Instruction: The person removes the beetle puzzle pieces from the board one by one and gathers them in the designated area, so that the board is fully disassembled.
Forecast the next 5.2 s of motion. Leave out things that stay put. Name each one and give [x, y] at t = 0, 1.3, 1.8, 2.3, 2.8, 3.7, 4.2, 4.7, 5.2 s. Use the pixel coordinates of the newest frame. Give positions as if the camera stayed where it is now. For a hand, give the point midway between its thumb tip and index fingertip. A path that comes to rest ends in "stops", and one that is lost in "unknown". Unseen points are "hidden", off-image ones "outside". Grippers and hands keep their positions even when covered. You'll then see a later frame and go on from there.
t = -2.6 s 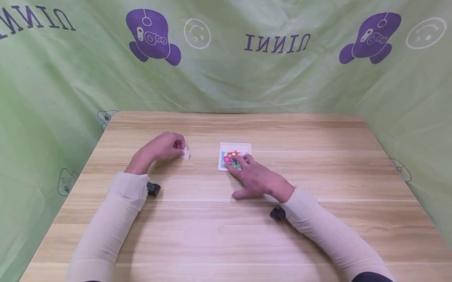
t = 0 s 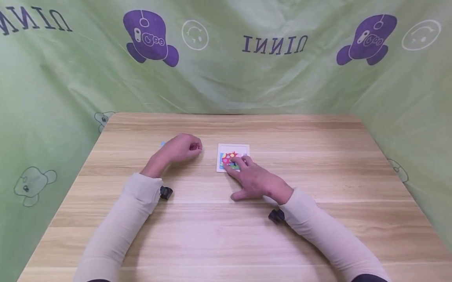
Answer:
red and yellow spotted edge puzzle piece: [225, 157] [225, 157] [225, 157] [226, 158] [226, 157] [225, 156] [212, 157] [195, 157] [180, 156]
left hand: [197, 151] [221, 157] [221, 157] [222, 159] [223, 158] [221, 154] [210, 156] [193, 154] [177, 152]

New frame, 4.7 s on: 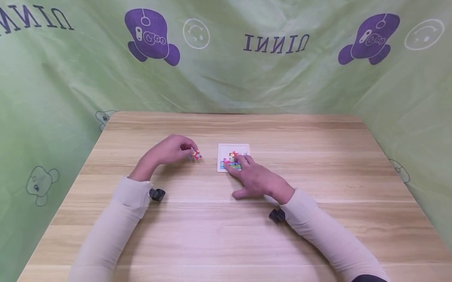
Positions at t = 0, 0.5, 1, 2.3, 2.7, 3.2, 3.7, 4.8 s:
red and yellow spotted edge puzzle piece: [196, 156] [180, 154] [166, 154] stops
left hand: [194, 153] [178, 151] [164, 149] [159, 148] [159, 149] [164, 147] [179, 146] [232, 154]

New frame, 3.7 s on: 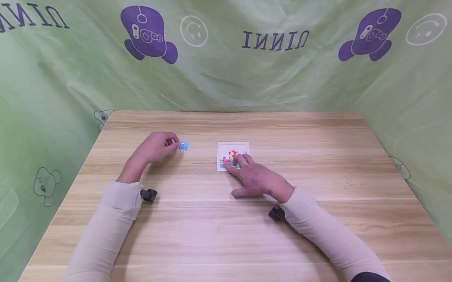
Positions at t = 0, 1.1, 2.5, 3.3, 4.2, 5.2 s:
red and yellow spotted center puzzle piece: [233, 154] [232, 155] [229, 152] [233, 152] [234, 149] [199, 149]
left hand: [178, 146] [232, 153] [229, 145] [233, 148] [234, 144] [198, 142]

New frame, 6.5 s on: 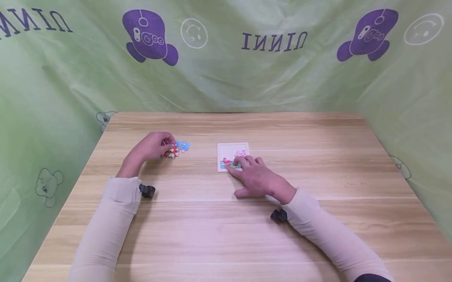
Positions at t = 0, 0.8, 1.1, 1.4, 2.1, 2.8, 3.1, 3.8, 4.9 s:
pink beetle face puzzle piece: [241, 154] [241, 154] [241, 154] [241, 154] [241, 154] [242, 154] [243, 154] [239, 154] [207, 155]
left hand: [172, 146] [174, 145] [176, 145] [185, 146] [228, 148] [240, 153] [240, 154] [235, 149] [205, 150]

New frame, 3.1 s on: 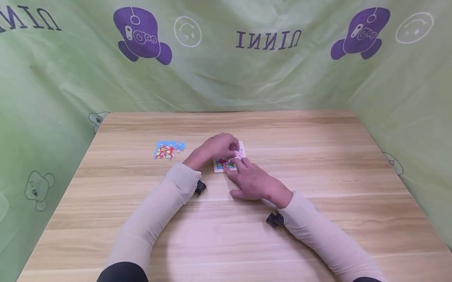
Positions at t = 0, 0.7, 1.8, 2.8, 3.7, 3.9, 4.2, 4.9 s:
pink beetle face puzzle piece: [239, 154] [235, 153] [203, 155] [178, 154] stops
left hand: [236, 153] [231, 149] [200, 150] [176, 149] [176, 148] [178, 148] [189, 154] [224, 163]
right hand: [226, 180] [226, 180] [226, 180] [227, 180] [227, 180] [227, 180] [230, 179] [234, 176]

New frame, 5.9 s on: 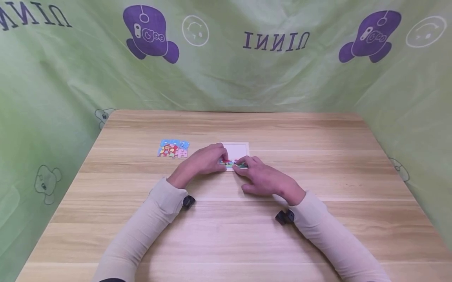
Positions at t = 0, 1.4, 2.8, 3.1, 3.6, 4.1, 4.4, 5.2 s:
green, blue and red corner puzzle piece: [226, 163] [225, 163] [214, 161] [208, 161] [190, 159] [172, 158] [164, 158] [159, 159]
left hand: [225, 165] [225, 165] [216, 156] [208, 157] [189, 155] [171, 154] [162, 154] [158, 155]

